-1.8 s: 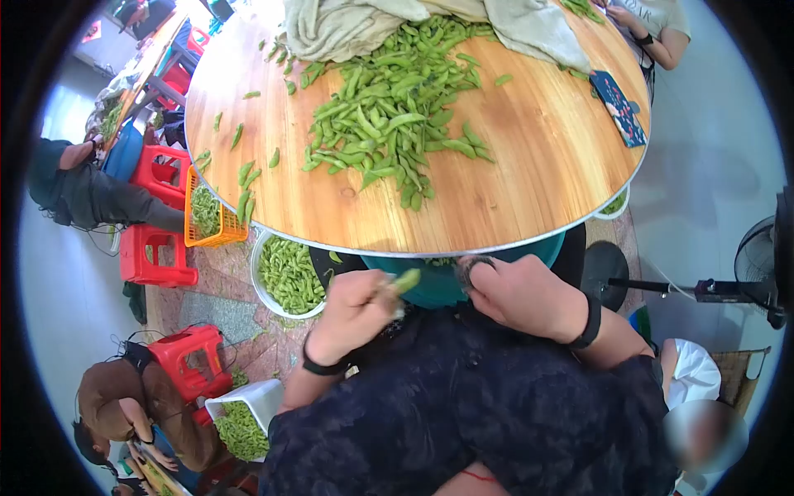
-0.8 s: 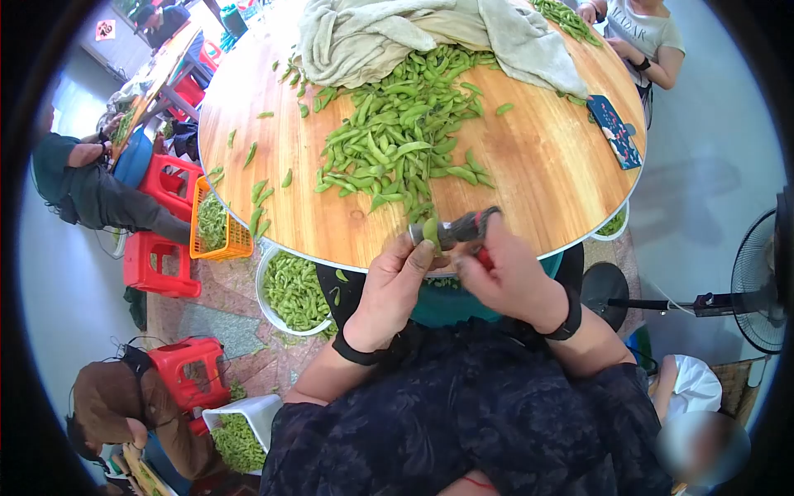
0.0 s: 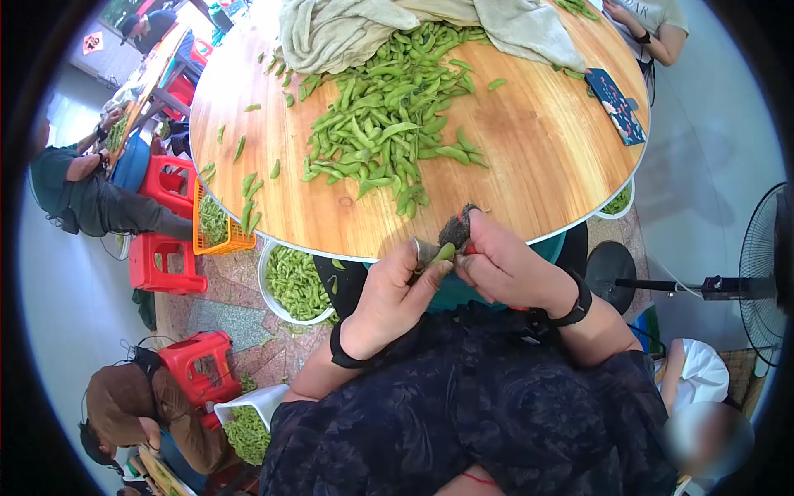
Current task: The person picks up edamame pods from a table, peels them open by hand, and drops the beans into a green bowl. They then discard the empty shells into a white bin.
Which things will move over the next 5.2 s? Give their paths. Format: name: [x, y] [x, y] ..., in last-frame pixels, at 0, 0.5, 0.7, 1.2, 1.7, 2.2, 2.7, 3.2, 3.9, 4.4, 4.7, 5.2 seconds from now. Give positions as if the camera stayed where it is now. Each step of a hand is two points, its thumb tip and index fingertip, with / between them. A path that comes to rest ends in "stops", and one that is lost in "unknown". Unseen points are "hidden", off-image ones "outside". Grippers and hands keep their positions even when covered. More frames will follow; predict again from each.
red-handled peeling tool: [471, 252] [487, 304] [488, 290] [481, 263] [471, 286] [472, 280] [465, 274] [404, 184] [392, 214] [382, 142] [408, 203] [462, 252]
green edamame pod: [443, 257] [452, 295] [448, 273] [450, 273] [461, 310] [456, 292] [454, 304] hidden hidden hidden hidden hidden
green edamame pod: hidden hidden hidden hidden hidden hidden hidden hidden hidden [357, 220] [387, 237] [418, 242]
left hand: [443, 266]/[436, 260] [445, 293]/[460, 307] [463, 306]/[440, 283] [448, 284]/[460, 298] [460, 321]/[449, 321] [453, 299]/[440, 313] [446, 323]/[440, 322] [292, 270]/[293, 266] [361, 207]/[394, 234] [365, 235]/[368, 251] [384, 246]/[370, 255] [412, 256]/[419, 263]
right hand: [464, 259]/[458, 250] [465, 288]/[447, 286] [465, 271]/[452, 269] [469, 279]/[473, 266] [474, 307]/[486, 294] [481, 287]/[485, 277] [471, 298]/[476, 285] [421, 195]/[422, 187] [405, 225]/[404, 216] [375, 150]/[379, 123] [385, 218]/[388, 194] [447, 232]/[431, 228]

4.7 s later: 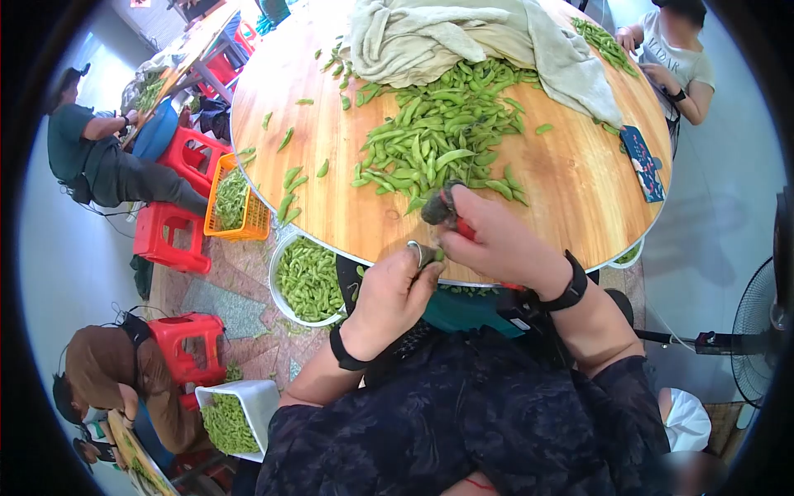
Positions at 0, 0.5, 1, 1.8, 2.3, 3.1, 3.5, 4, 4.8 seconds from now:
red-handled peeling tool: [464, 228] [503, 280] [496, 274] [518, 322] [508, 296] [499, 238] [496, 208] [490, 237] [502, 279]
green edamame pod: [437, 255] [464, 265] [477, 282] [491, 293] [490, 324] hidden hidden hidden hidden
green edamame pod: hidden hidden hidden [470, 230] [470, 230] [470, 230] [481, 220] [479, 244] [485, 286]
left hand: [432, 264]/[418, 270] [456, 277]/[461, 285] [464, 289]/[459, 287] [486, 299]/[472, 309] [488, 326]/[470, 337] [346, 298]/[337, 299] [420, 298]/[423, 297] [446, 256]/[471, 288] [477, 293]/[471, 293]
right hand: [441, 238]/[447, 216] [493, 260]/[479, 254] [498, 275]/[497, 278] [502, 295]/[506, 300] [506, 313]/[515, 306] [505, 261]/[508, 250] [495, 226]/[500, 210] [500, 256]/[502, 240] [504, 287]/[504, 275]

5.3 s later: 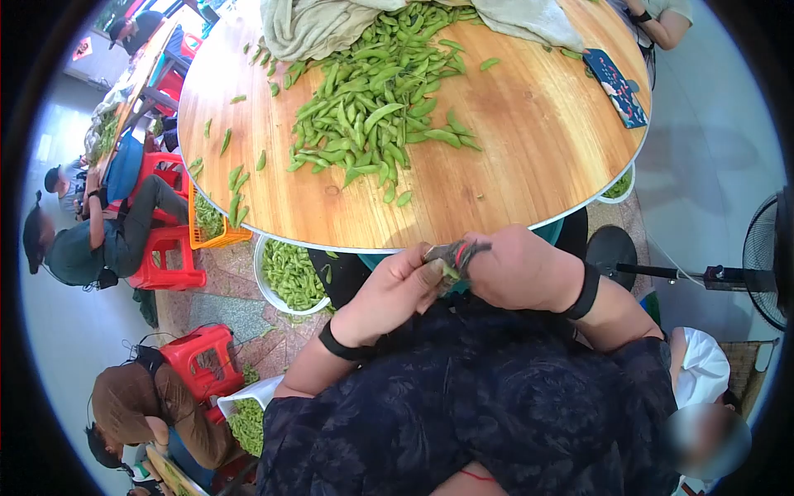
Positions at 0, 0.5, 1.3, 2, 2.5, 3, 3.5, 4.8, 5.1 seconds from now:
red-handled peeling tool: [459, 259] [463, 247] [402, 238] [439, 267] [454, 256] [451, 257] [451, 262] [444, 214] [366, 191]
green edamame pod: [448, 273] [401, 267] hidden hidden hidden hidden hidden hidden hidden
green edamame pod: [403, 198] [403, 198] [416, 243] [427, 284] [434, 262] [436, 263] [437, 269] hidden hidden
left hand: [440, 265]/[446, 271] [390, 275]/[387, 278] [397, 250]/[413, 258] [413, 286]/[433, 278] [426, 277]/[417, 278] [421, 277]/[418, 273] [421, 277]/[426, 269] [273, 267]/[275, 268] [271, 280]/[260, 261]
right hand: [471, 274]/[469, 263] [471, 273]/[473, 253] [419, 256]/[410, 239] [452, 295]/[437, 285] [454, 264]/[445, 250] [454, 269]/[457, 252] [445, 275]/[450, 259] [452, 239]/[457, 222] [390, 206]/[380, 198]

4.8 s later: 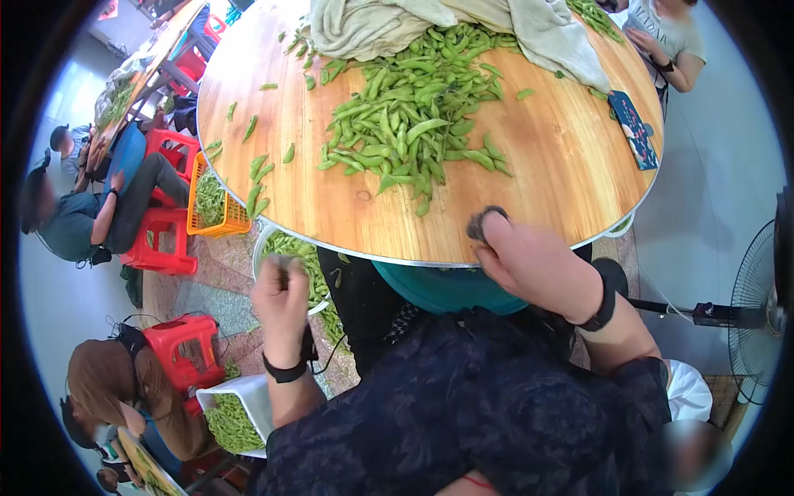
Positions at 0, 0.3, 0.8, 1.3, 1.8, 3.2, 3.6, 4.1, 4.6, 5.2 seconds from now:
red-handled peeling tool: [480, 233] [406, 201] [484, 219] [475, 254] [494, 270] [521, 238] [514, 236] [477, 186] [509, 231] [502, 257]
green edamame pod: [422, 207] [428, 214] [438, 228] [458, 262] [476, 286] hidden hidden hidden hidden hidden
green edamame pod: hidden hidden hidden hidden hidden hidden hidden [459, 192] [468, 217] [475, 260]
left hand: [291, 265]/[294, 267] [288, 278]/[278, 257] [429, 240]/[439, 243] [444, 267]/[441, 270] [476, 282]/[476, 292] [469, 266]/[476, 281] [467, 244]/[479, 225] [416, 240]/[429, 228] [467, 242]/[474, 211] [462, 269]/[458, 276]
right hand: [484, 258]/[491, 242] [428, 219]/[419, 210] [456, 223]/[457, 196] [476, 268]/[481, 247] [498, 291]/[501, 275] [509, 254]/[508, 235] [495, 236]/[496, 218] [492, 204]/[489, 188] [481, 208]/[478, 192] [496, 265]/[494, 260]

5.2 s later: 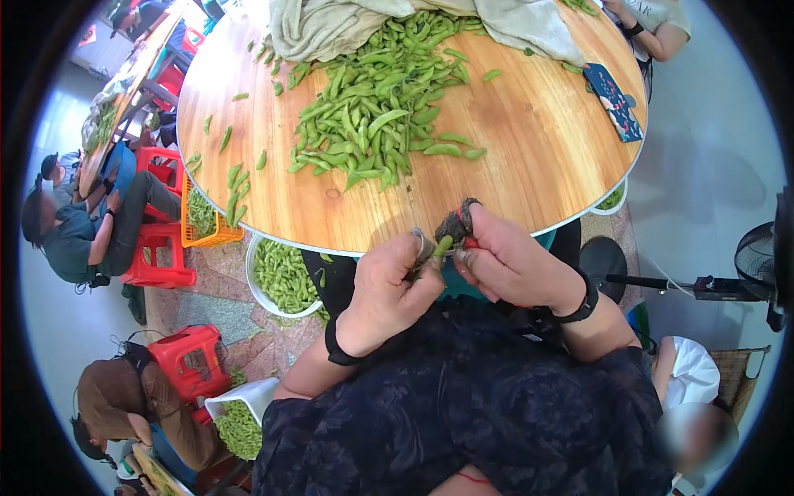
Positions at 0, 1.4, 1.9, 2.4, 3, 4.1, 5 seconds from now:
red-handled peeling tool: [469, 243] [485, 281] [492, 304] [474, 265] [472, 289] [472, 185] [469, 135]
green edamame pod: [442, 248] [454, 269] [455, 284] [454, 284] [462, 265] hidden hidden
green edamame pod: [475, 154] [475, 154] [475, 154] [475, 154] [475, 154] [475, 154] [466, 176]
left hand: [431, 258]/[426, 265] [450, 283]/[435, 279] [450, 284]/[450, 300] [450, 295]/[439, 298] [453, 292]/[464, 290] [283, 283]/[264, 259] [386, 257]/[366, 196]
right hand: [463, 252]/[461, 247] [466, 269]/[470, 274] [473, 279]/[471, 283] [476, 280]/[486, 272] [479, 309]/[484, 303] [481, 203]/[483, 193] [476, 150]/[475, 134]

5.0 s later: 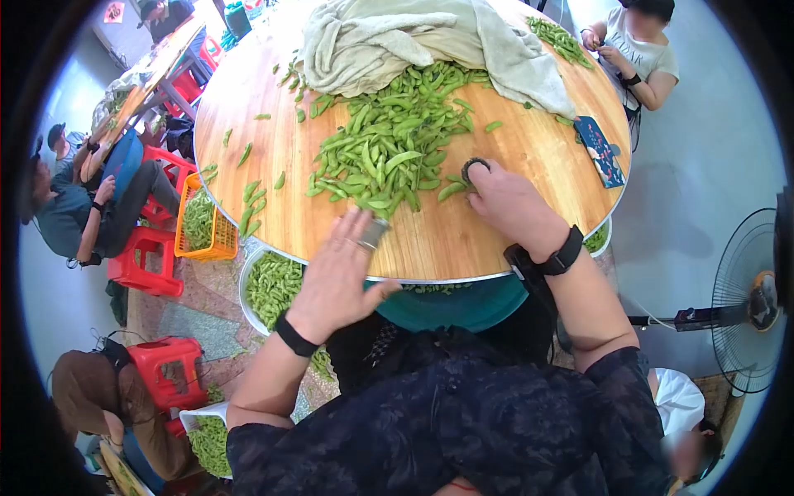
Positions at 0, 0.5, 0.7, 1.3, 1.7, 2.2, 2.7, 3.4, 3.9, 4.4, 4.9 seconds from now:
red-handled peeling tool: [473, 179] [493, 231] [482, 246] [473, 263] [470, 273] [481, 277] [491, 270] [439, 213] [478, 285] [488, 318] [479, 319]
green edamame pod: [452, 191] [452, 191] [452, 191] [452, 191] [452, 191] [452, 191] [452, 191] [430, 230] [447, 265] [461, 303] [451, 294]
green edamame pod: [469, 214] [464, 227] [451, 244] [458, 273] [460, 284] [470, 294] [317, 293] hidden hidden hidden hidden
left hand: [392, 281]/[380, 224] [410, 261]/[399, 221] [452, 254]/[455, 252] [448, 280]/[439, 285] [450, 292]/[442, 297] [461, 296]/[463, 305] [319, 303]/[316, 303] [373, 253]/[390, 249] [444, 279]/[442, 287] [455, 310]/[454, 323] [449, 296]/[441, 307]
right hand: [477, 192]/[478, 178] [468, 209]/[460, 187] [456, 233]/[452, 210] [472, 275]/[475, 260] [472, 289]/[476, 274] [478, 291]/[476, 278] [488, 280]/[490, 269] [448, 233]/[439, 211] [466, 273]/[459, 269] [472, 302]/[461, 302] [462, 296]/[454, 300]

